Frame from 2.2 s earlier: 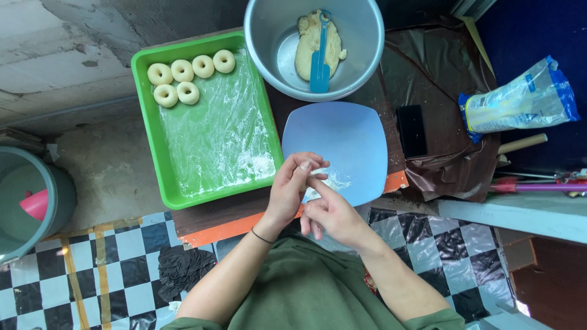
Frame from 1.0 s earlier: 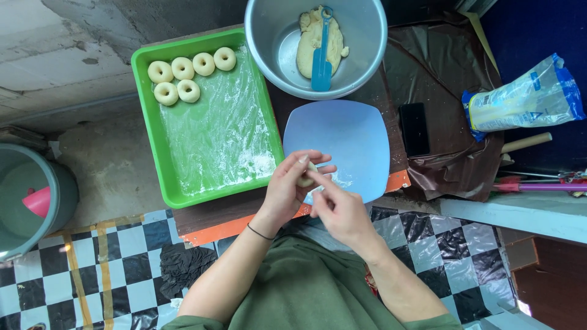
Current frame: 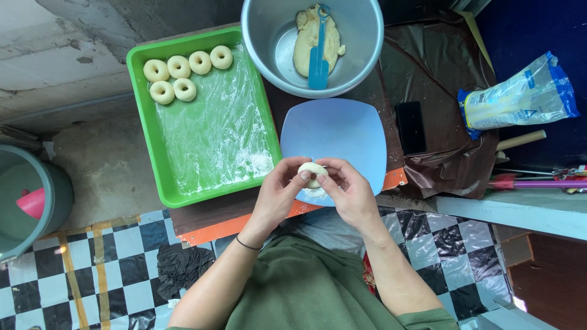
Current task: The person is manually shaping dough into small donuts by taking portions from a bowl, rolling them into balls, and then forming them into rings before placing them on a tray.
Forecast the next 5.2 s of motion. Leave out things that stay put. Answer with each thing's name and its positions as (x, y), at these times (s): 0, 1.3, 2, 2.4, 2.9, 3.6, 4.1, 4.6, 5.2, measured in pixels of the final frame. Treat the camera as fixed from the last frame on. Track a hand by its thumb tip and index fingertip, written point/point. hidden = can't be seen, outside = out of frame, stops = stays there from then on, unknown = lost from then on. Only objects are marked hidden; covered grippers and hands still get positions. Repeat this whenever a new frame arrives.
small pale dough ring: (313, 173) (299, 174) (298, 175) (297, 176) (309, 181) (319, 176) (314, 178) (300, 185) hidden
left hand: (310, 172)/(309, 159) (291, 154)/(312, 151) (306, 159)/(314, 167) (292, 151)/(310, 155) (304, 157)/(320, 153) (308, 170)/(316, 161) (305, 161)/(321, 158) (294, 156)/(316, 161) (301, 159)/(311, 171)
right hand: (317, 178)/(315, 162) (315, 189)/(308, 176) (305, 203)/(307, 198) (324, 180)/(317, 168) (308, 185)/(315, 168) (324, 174)/(328, 155) (309, 186)/(308, 158) (305, 196)/(296, 184) (304, 201)/(292, 183)

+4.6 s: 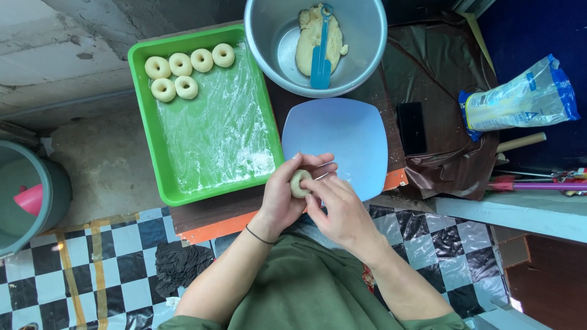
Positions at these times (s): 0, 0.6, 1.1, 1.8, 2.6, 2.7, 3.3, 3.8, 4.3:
left hand: (296, 154)/(318, 160) (302, 158)/(313, 170) (307, 159)/(316, 171) (307, 161)/(313, 171) (303, 159)/(310, 169) (306, 159)/(312, 169) (308, 160)/(312, 172) (297, 159)/(303, 169) (288, 155)/(295, 162)
right hand: (307, 194)/(297, 183) (305, 200)/(293, 182) (306, 208)/(298, 189) (307, 214)/(294, 178) (313, 205)/(294, 174) (305, 212)/(297, 176) (306, 205)/(298, 187) (291, 207)/(289, 185) (294, 199)/(283, 177)

